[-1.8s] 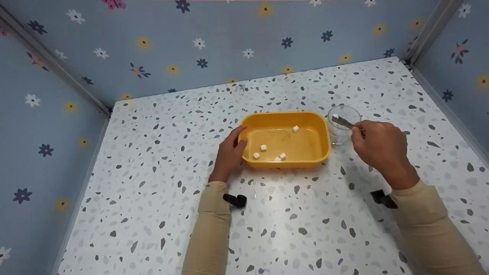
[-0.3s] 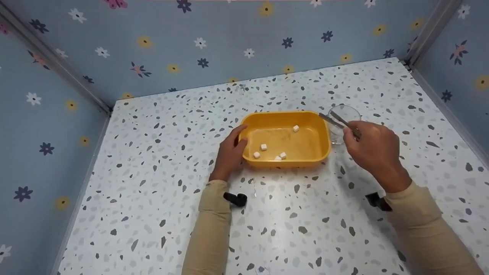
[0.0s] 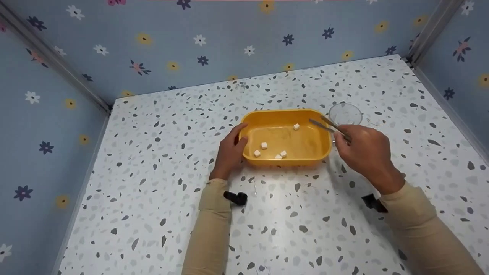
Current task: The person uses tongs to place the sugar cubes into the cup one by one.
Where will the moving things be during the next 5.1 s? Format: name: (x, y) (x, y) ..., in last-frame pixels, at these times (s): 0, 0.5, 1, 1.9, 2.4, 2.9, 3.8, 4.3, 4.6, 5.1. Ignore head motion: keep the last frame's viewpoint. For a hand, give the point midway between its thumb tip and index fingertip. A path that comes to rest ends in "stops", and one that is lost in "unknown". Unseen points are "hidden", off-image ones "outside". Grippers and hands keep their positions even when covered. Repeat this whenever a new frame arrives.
metal tongs: (331, 128) (315, 140) (305, 148) (303, 154) (303, 152) (303, 152) (303, 152) stops
white sugar cube: (283, 154) (283, 154) (283, 154) (283, 154) (286, 151) (286, 149) (289, 148) (290, 147) stops
right hand: (331, 128) (315, 138) (306, 147) stops

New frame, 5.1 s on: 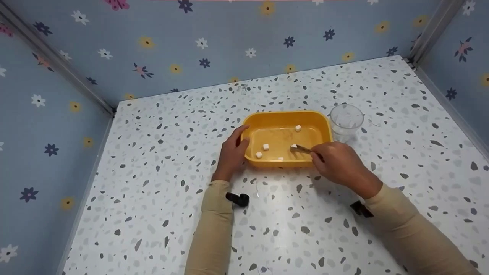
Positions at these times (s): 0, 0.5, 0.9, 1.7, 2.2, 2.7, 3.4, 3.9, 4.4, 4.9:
metal tongs: (307, 150) (308, 148) (310, 148) (313, 145) (317, 142) (321, 138) (328, 132) (339, 124) (349, 119) (356, 124)
white sugar cube: (293, 146) (295, 143) (297, 142) (300, 139) (303, 135) (308, 131) (315, 125) (326, 117) (336, 112) (344, 118)
right hand: (306, 152) (307, 150) (309, 149) (312, 145) (317, 144) (322, 140) (328, 133) (342, 128) (352, 122) (358, 125)

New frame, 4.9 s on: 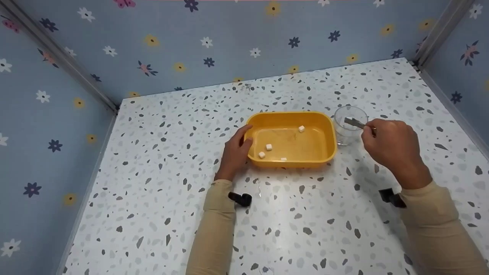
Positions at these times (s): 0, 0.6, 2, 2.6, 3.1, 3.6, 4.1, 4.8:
metal tongs: (361, 125) (358, 123) (330, 131) (313, 142) (300, 147) (290, 153) (283, 155) (276, 157)
right hand: (362, 126) (361, 124) (331, 133) (311, 142) (299, 148) (287, 153) (280, 157) (276, 157)

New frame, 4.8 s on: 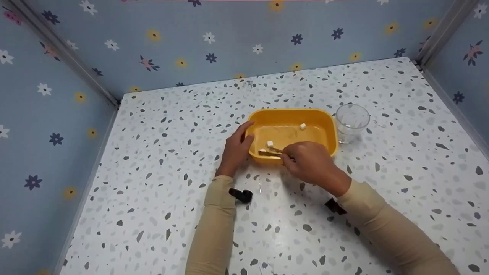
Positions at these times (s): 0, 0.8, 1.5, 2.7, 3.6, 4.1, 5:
metal tongs: (277, 154) (278, 153) (278, 153) (280, 152) (286, 146) (296, 143) (305, 143)
white sugar cube: (262, 150) (263, 151) (264, 150) (266, 147) (272, 141) (282, 137) (289, 136)
right hand: (277, 154) (276, 153) (275, 153) (278, 151) (286, 147) (298, 144) (307, 145)

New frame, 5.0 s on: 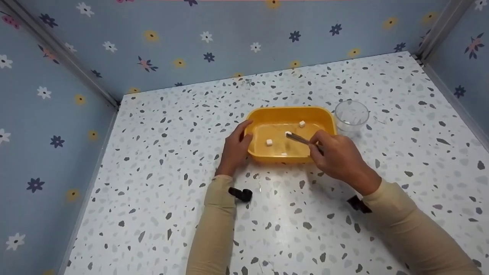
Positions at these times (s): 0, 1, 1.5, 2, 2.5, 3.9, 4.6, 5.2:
metal tongs: (303, 141) (321, 128) (333, 120) (345, 117) (355, 115) stops
white sugar cube: (288, 134) (305, 119) (316, 111) (329, 107) (339, 106) (346, 111) (345, 111) hidden
right hand: (306, 143) (325, 130) (339, 124) (352, 121) (363, 119) stops

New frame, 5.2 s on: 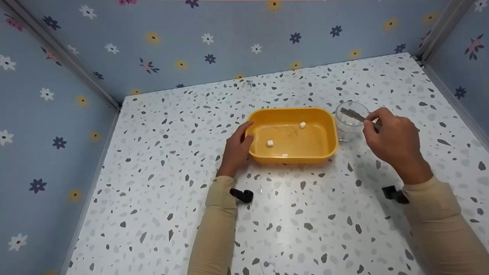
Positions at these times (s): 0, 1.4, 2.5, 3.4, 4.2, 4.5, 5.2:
metal tongs: (358, 117) (346, 118) (325, 125) (317, 127) stops
right hand: (364, 119) (352, 120) (329, 126) (319, 126) (314, 128) stops

